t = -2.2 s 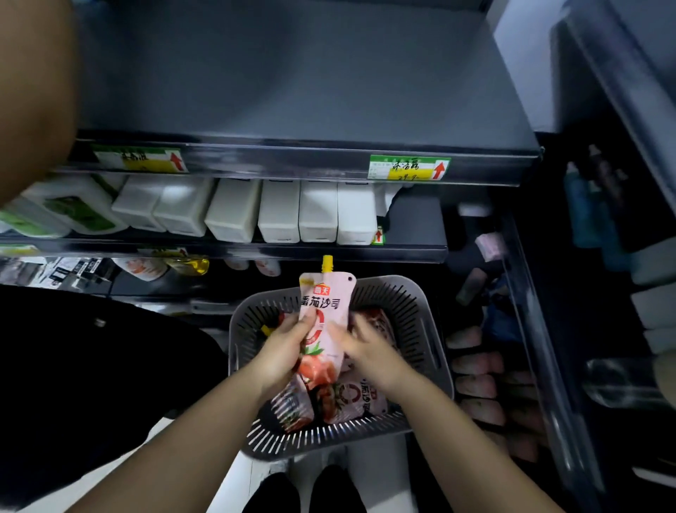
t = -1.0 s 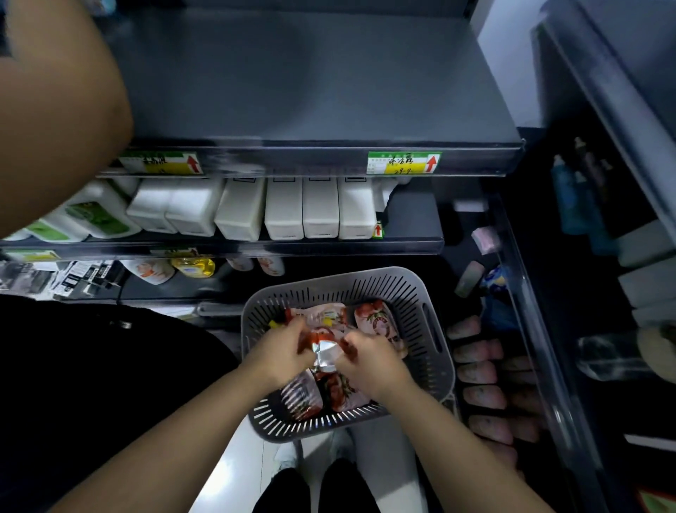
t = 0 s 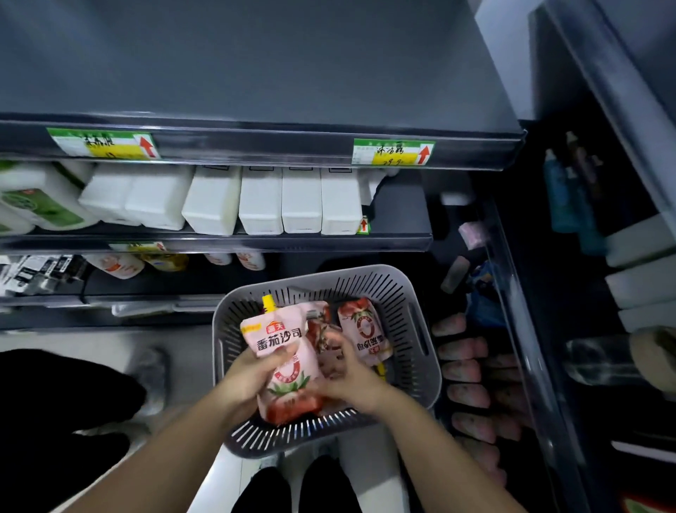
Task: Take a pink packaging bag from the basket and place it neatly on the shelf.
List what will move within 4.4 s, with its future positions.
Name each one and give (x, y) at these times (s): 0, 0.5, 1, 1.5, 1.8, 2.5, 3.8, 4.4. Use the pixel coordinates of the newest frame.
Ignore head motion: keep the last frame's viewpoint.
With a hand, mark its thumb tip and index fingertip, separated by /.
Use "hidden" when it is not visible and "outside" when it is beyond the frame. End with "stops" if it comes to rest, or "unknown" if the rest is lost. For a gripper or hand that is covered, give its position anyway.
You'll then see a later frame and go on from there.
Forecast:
pink ketchup pouch with yellow cap: (282, 363) (275, 357) (273, 372) (313, 365) (428, 494) hidden hidden hidden
pink ketchup pouch with yellow cap: (364, 330) (360, 324) (358, 316) (443, 374) outside hidden hidden hidden
left hand: (303, 352)/(299, 345) (286, 354)/(285, 344) (286, 368)/(284, 356) (335, 353)/(332, 330) (432, 466)/(443, 419) unknown
right hand: (302, 385)/(321, 335) (357, 334)/(365, 342) (360, 328)/(375, 326) (463, 327)/(465, 322) (574, 358)/(556, 374) unknown

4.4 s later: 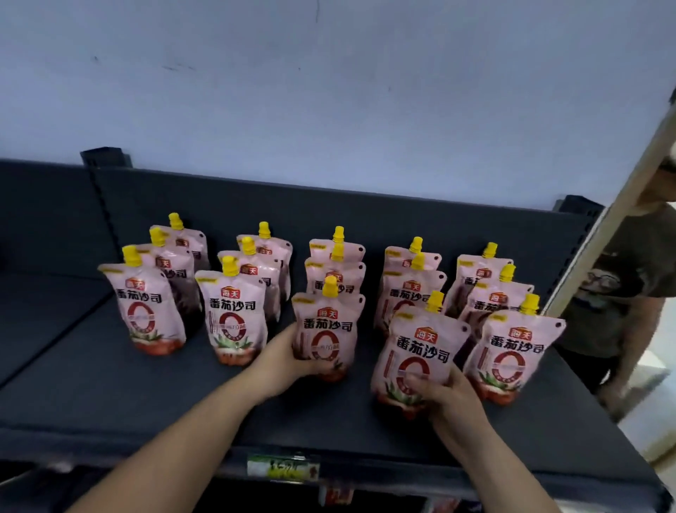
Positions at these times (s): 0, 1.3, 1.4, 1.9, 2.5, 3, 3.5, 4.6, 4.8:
pink ketchup pouch with yellow cap: (418, 358) (425, 315) (431, 313) (447, 326) (445, 329) (446, 329) (443, 300) (416, 336) (414, 336)
left hand: (328, 370)/(323, 328) (424, 323)/(416, 316) (432, 311)/(410, 288) (430, 357)/(449, 297) (424, 346)/(455, 303) (418, 334)/(439, 301) (445, 355)/(400, 279) (406, 379)/(391, 334) (404, 381)/(388, 334)
right hand: (401, 386)/(405, 356) (436, 368)/(459, 289) (432, 374)/(457, 291) (465, 350)/(464, 307) (454, 347)/(455, 310) (484, 342)/(470, 311) (459, 355)/(467, 328) (414, 379)/(425, 355) (413, 379)/(425, 356)

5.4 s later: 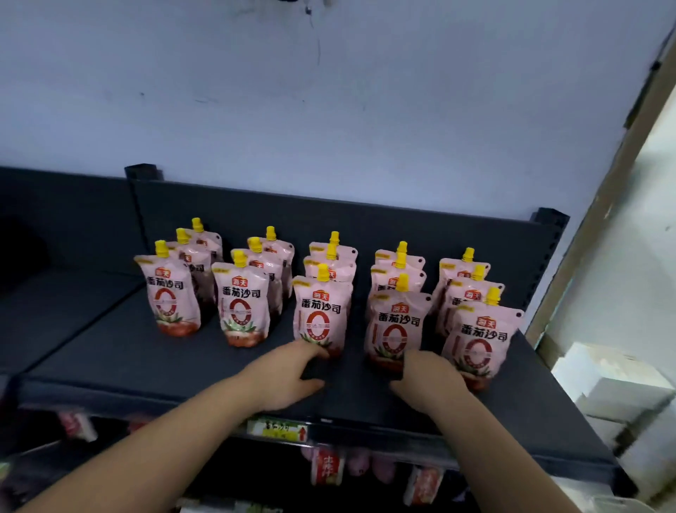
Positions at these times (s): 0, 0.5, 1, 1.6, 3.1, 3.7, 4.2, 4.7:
left hand: (325, 381)/(329, 349) (8, 374)/(5, 331) outside outside outside outside outside outside
right hand: (392, 380)/(406, 356) (93, 356)/(122, 321) outside outside outside outside outside outside

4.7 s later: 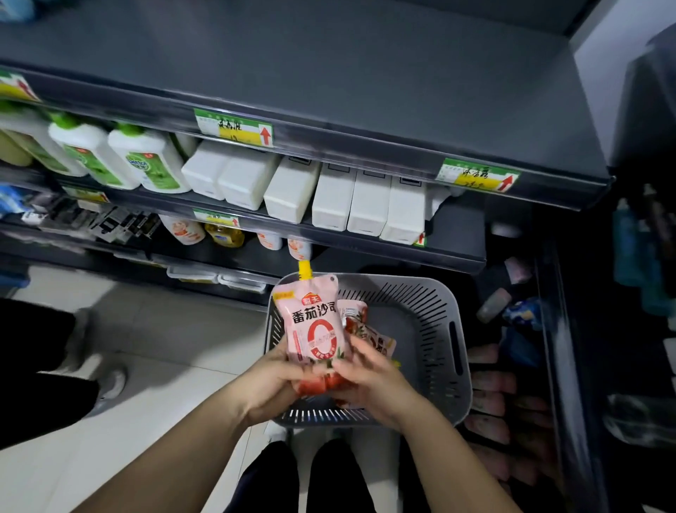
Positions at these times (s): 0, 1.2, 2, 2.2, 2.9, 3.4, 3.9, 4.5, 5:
pink ketchup pouch with yellow cap: (314, 332) (300, 339) (313, 309) (311, 299) outside hidden hidden hidden hidden
pink ketchup pouch with yellow cap: hidden (324, 339) (342, 328) (342, 329) outside hidden hidden hidden hidden
left hand: (328, 373)/(332, 342) (310, 342)/(304, 330) (337, 315)/(352, 331) (342, 309)/(352, 315) outside/(559, 481) unknown
right hand: (327, 374)/(332, 340) (325, 345)/(325, 347) (320, 373)/(320, 360) (377, 343)/(383, 324) outside unknown

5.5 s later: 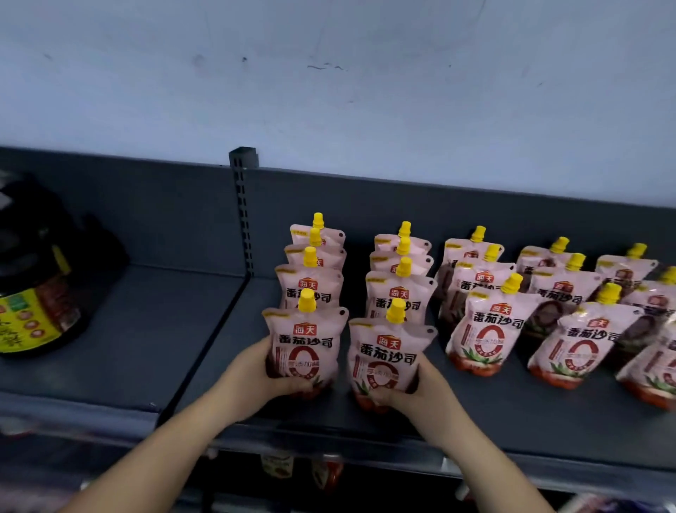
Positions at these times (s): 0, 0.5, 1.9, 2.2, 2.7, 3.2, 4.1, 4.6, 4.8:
pink ketchup pouch with yellow cap: (305, 349) (302, 340) (300, 338) (297, 336) (296, 342) (296, 342) hidden hidden hidden
pink ketchup pouch with yellow cap: (384, 363) (396, 358) (395, 355) (393, 352) (395, 356) (395, 356) hidden hidden hidden
left hand: (308, 385)/(304, 347) (304, 372)/(297, 331) (304, 367)/(296, 334) (302, 366)/(294, 335) (260, 393)/(243, 350) (127, 508)/(123, 451) unknown
right hand: (374, 398)/(380, 355) (383, 389)/(393, 350) (383, 379)/(398, 353) (385, 381)/(399, 356) (422, 407)/(445, 385) (271, 477)/(284, 417) outside outside outside

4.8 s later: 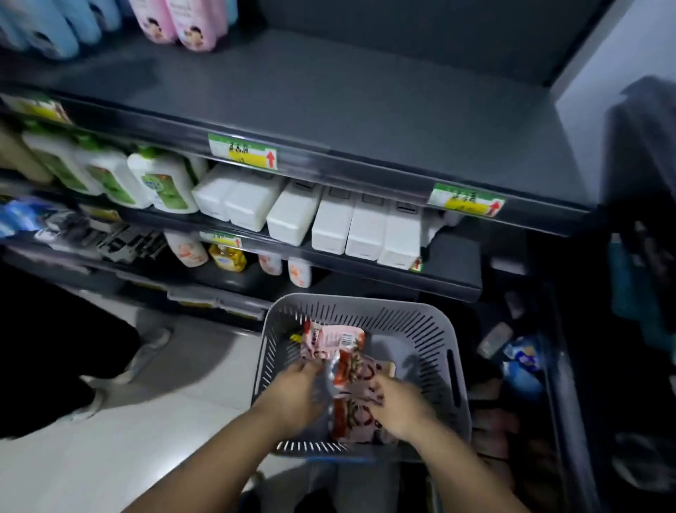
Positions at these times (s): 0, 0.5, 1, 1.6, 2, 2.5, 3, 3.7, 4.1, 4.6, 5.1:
pink ketchup pouch with yellow cap: (361, 372) (362, 371) (367, 368) (398, 356) (377, 337) (350, 347) (341, 342) (303, 361) (297, 363) (299, 360) (346, 328)
pink ketchup pouch with yellow cap: (357, 419) (357, 419) (357, 419) (357, 419) (357, 419) (357, 419) (357, 419) (354, 408) (344, 391) (384, 374) (388, 342)
left hand: (323, 400)/(321, 363) (328, 395)/(326, 358) (351, 391)/(336, 330) (411, 406)/(399, 394) (384, 349)/(384, 354) (366, 386)/(365, 369) (359, 362)/(358, 345) (319, 362)/(314, 351) (308, 366)/(303, 356) (311, 362)/(306, 353) (389, 309)/(379, 310)
right hand: (368, 402)/(369, 385) (368, 389)/(399, 365) (375, 374)/(387, 368) (419, 310)/(416, 294) (409, 320)/(401, 313) (366, 396)/(370, 335) (354, 386)/(367, 340) (373, 402)/(379, 402) (353, 381)/(359, 391) (392, 373)/(394, 365) (409, 301)/(396, 316)

